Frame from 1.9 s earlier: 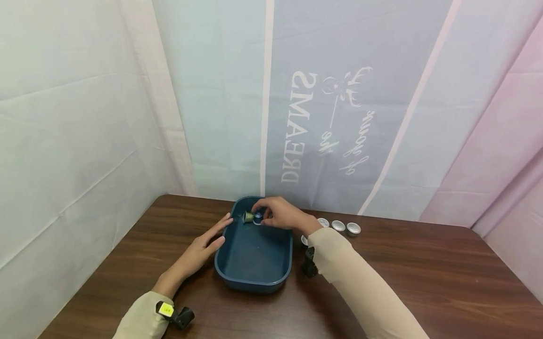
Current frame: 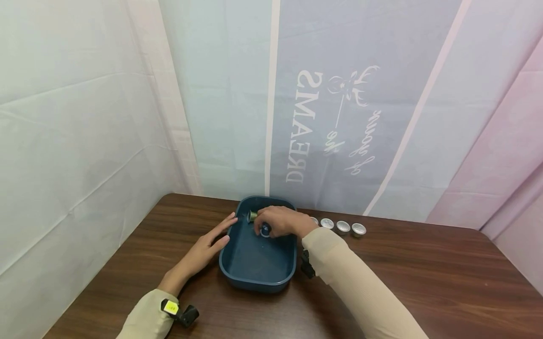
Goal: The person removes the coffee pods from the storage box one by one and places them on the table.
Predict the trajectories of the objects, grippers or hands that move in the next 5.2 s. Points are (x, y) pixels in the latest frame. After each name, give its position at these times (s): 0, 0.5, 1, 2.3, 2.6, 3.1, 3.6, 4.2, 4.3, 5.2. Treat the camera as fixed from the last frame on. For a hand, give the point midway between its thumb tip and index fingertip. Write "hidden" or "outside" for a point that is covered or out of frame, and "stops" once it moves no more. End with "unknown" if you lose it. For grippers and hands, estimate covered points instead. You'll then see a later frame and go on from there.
blue coffee pod: (266, 230) (261, 228) (262, 228) (299, 217) (310, 221) (328, 226) (341, 232) (349, 239) (350, 239) (348, 246)
right hand: (267, 238) (258, 234) (260, 235) (300, 221) (311, 225) (330, 229) (345, 236) (356, 244) (357, 245) (356, 254)

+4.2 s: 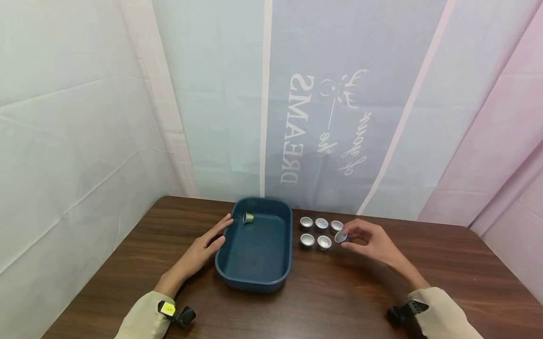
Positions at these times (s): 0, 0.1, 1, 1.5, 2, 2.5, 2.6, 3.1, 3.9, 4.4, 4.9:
right hand: (349, 243) (350, 243) (350, 252) (351, 253) (352, 254) (356, 248) (354, 246) (335, 234) (290, 225) (266, 228) (255, 222)

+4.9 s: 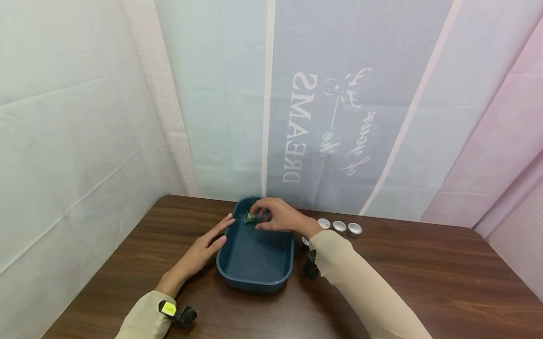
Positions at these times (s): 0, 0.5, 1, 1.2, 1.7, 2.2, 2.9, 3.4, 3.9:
green coffee pod: (249, 218) (249, 218) (248, 223) (248, 227) (250, 234) (249, 235) (252, 230) (260, 223) (273, 218)
right hand: (256, 222) (252, 223) (249, 227) (249, 230) (251, 238) (250, 240) (255, 234) (263, 228) (277, 223)

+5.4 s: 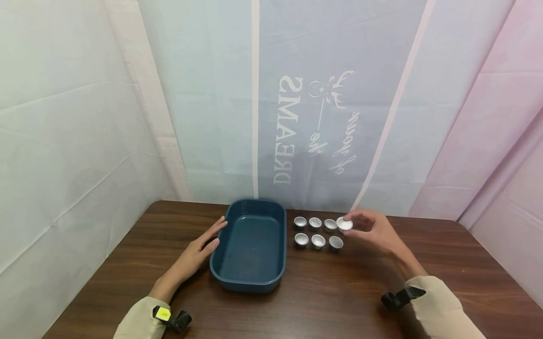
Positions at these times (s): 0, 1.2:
green coffee pod: (345, 224) (352, 243)
right hand: (350, 229) (360, 249)

